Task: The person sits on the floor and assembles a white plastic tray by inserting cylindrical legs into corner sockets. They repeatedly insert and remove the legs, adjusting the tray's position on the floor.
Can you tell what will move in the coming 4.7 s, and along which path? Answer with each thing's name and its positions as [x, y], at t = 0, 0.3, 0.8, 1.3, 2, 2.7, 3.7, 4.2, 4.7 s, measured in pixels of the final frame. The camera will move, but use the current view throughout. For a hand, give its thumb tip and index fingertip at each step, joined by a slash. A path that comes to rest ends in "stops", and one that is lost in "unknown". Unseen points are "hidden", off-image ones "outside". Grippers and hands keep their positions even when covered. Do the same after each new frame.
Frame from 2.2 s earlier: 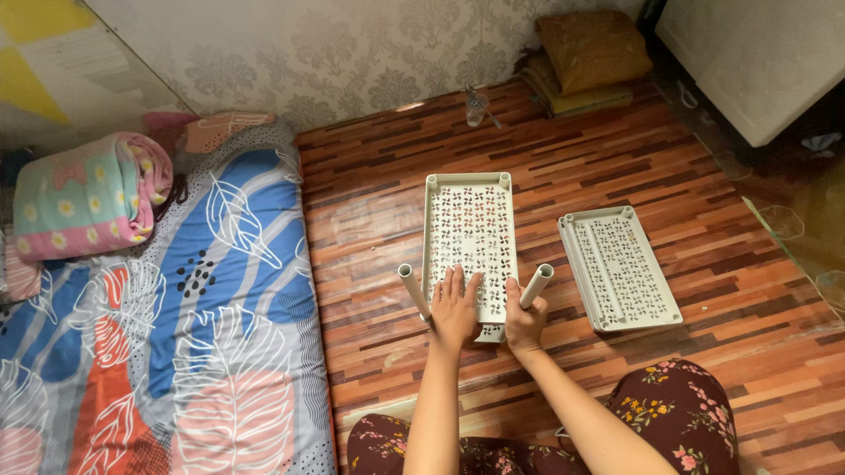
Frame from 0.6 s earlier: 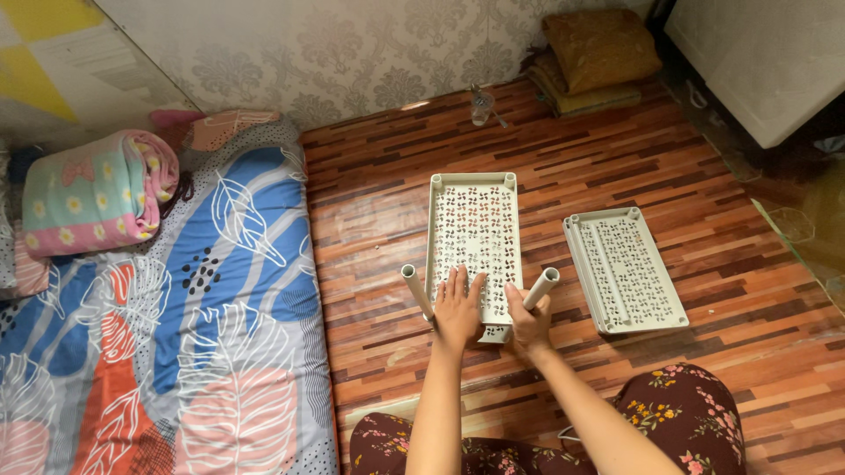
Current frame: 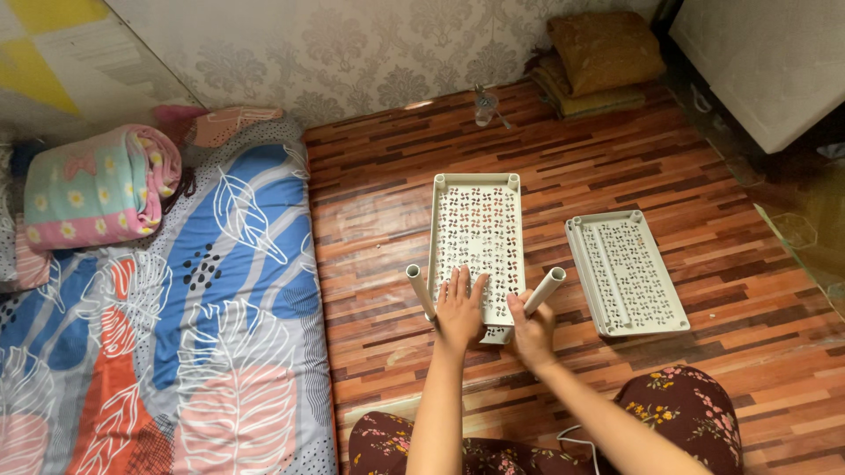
right hand: [513, 298]/[512, 317] [518, 291]/[515, 312] [506, 300]/[523, 326] [513, 296]/[518, 309] [504, 301]/[535, 320] [513, 292]/[510, 315] [510, 305]/[514, 310] [518, 287]/[518, 314] [505, 301]/[528, 319]

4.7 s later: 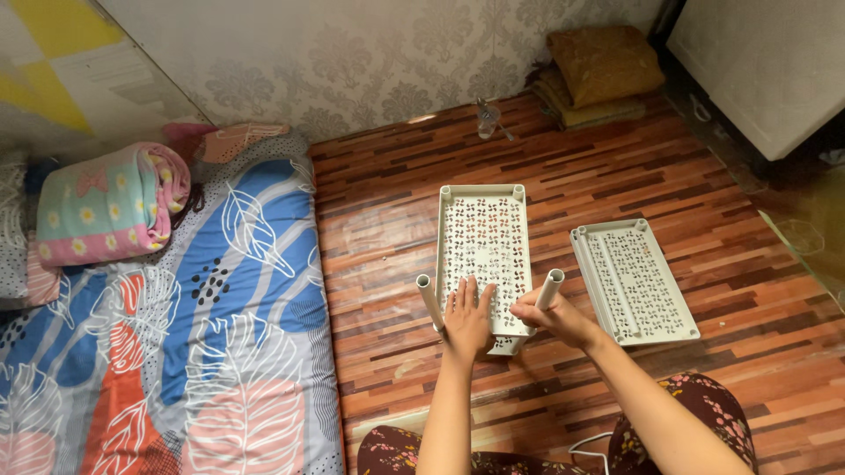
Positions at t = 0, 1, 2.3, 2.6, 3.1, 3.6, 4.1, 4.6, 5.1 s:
right hand: [513, 306]/[537, 323] [529, 293]/[534, 325] [510, 304]/[530, 328] [509, 307]/[527, 321] [531, 271]/[544, 305] [540, 277]/[561, 303] [552, 289]/[582, 289] [517, 294]/[520, 316] [515, 293]/[523, 325]

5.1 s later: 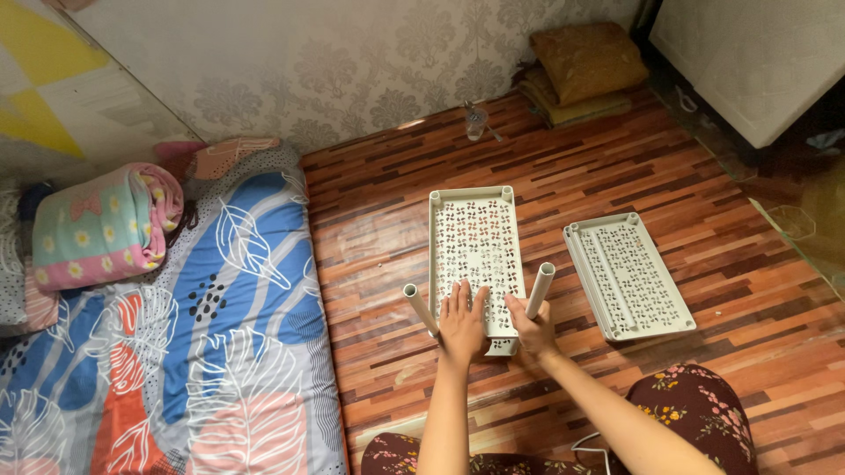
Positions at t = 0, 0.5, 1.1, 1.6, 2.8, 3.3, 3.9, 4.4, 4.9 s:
white plastic tube leg: [535, 300] [531, 285] [529, 322] [560, 276] [616, 267] [614, 263] [618, 273] stops
white plastic tube leg: [422, 313] [422, 313] [422, 313] [422, 313] [422, 313] [422, 313] [422, 313] [427, 308] [506, 318]
left hand: [473, 313]/[483, 285] [475, 313]/[483, 285] [476, 310]/[483, 285] [475, 313]/[483, 284] [478, 323]/[489, 277] [487, 332]/[487, 281] [484, 334]/[486, 287] [453, 331]/[441, 317] [505, 339]/[498, 337]
right hand: [509, 297]/[519, 328] [502, 309]/[526, 327] [505, 312]/[523, 336] [526, 284]/[537, 313] [625, 297]/[624, 278] [606, 299]/[603, 280] [521, 317]/[522, 302] [523, 317]/[517, 312] [544, 300]/[544, 271]

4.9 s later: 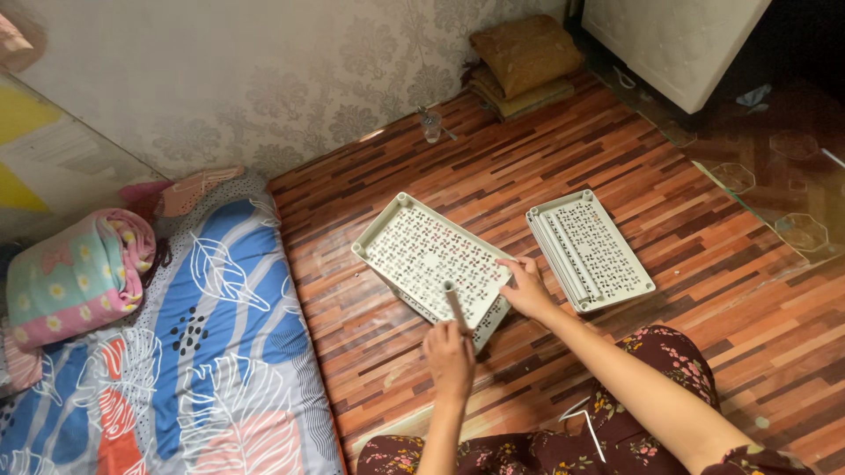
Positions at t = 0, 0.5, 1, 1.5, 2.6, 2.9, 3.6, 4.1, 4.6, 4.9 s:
white perforated plastic tray rack: [433, 261] [439, 265] [432, 279] [433, 286] stops
white plastic tube leg: [457, 311] [480, 309] [510, 281] [515, 279] [515, 278] [519, 275] [515, 266] [521, 288] [524, 289] [524, 280]
left hand: [469, 333]/[463, 331] [465, 335]/[460, 293] [459, 326]/[456, 302] [450, 318]/[467, 283] stops
right hand: [502, 290]/[499, 262] [461, 321]/[462, 318] [496, 288]/[497, 303] [499, 274]/[501, 300] [504, 283]/[502, 294] [506, 269]/[504, 296] [494, 281]/[513, 302] [504, 283]/[515, 309] [509, 281]/[513, 306] [509, 276]/[511, 305]

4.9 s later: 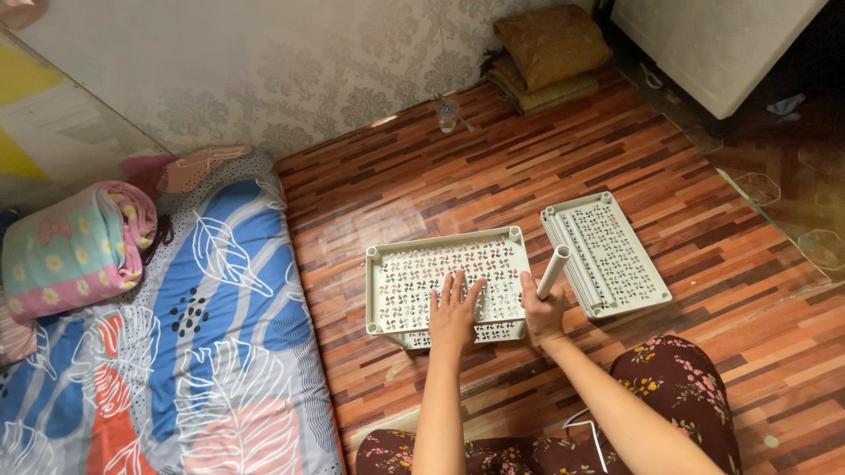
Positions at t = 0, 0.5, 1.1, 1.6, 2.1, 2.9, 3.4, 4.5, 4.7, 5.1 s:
white plastic tube leg: [548, 281] [545, 264] [539, 284] [555, 264] [554, 247] [578, 248] [585, 250] [596, 253] stops
left hand: [461, 318]/[482, 278] [459, 321]/[482, 279] [460, 320]/[480, 279] [459, 325]/[481, 279] [460, 321]/[481, 279] [456, 316]/[478, 277] [455, 318]/[479, 277] [471, 342]/[487, 298] [504, 348]/[479, 333] [514, 336]/[507, 329]
right hand: [527, 275]/[527, 304] [515, 284]/[535, 306] [519, 288]/[523, 298] [528, 272]/[523, 295] [524, 271]/[531, 296] [569, 271]/[572, 280] [605, 282]/[599, 260] [514, 335]/[505, 311] [505, 337]/[502, 317] [501, 345]/[504, 332]

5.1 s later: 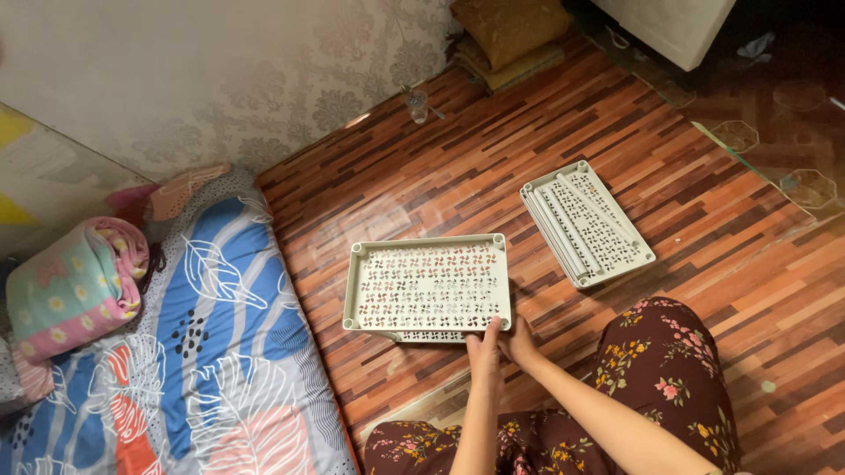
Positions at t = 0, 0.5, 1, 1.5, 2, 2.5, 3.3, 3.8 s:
left hand: [496, 318]/[491, 312] [509, 320]/[495, 312] [492, 318]/[485, 309] [490, 319]/[490, 313] [485, 322]/[484, 312] [485, 321]/[484, 312] [467, 323]/[464, 314] [473, 326]/[469, 315]
right hand: [490, 328]/[491, 315] [488, 324]/[494, 325] [490, 324]/[491, 320] [487, 323]/[490, 318] [493, 326]/[493, 321] [491, 322]/[494, 317] [479, 343]/[479, 319] [478, 344]/[483, 322]

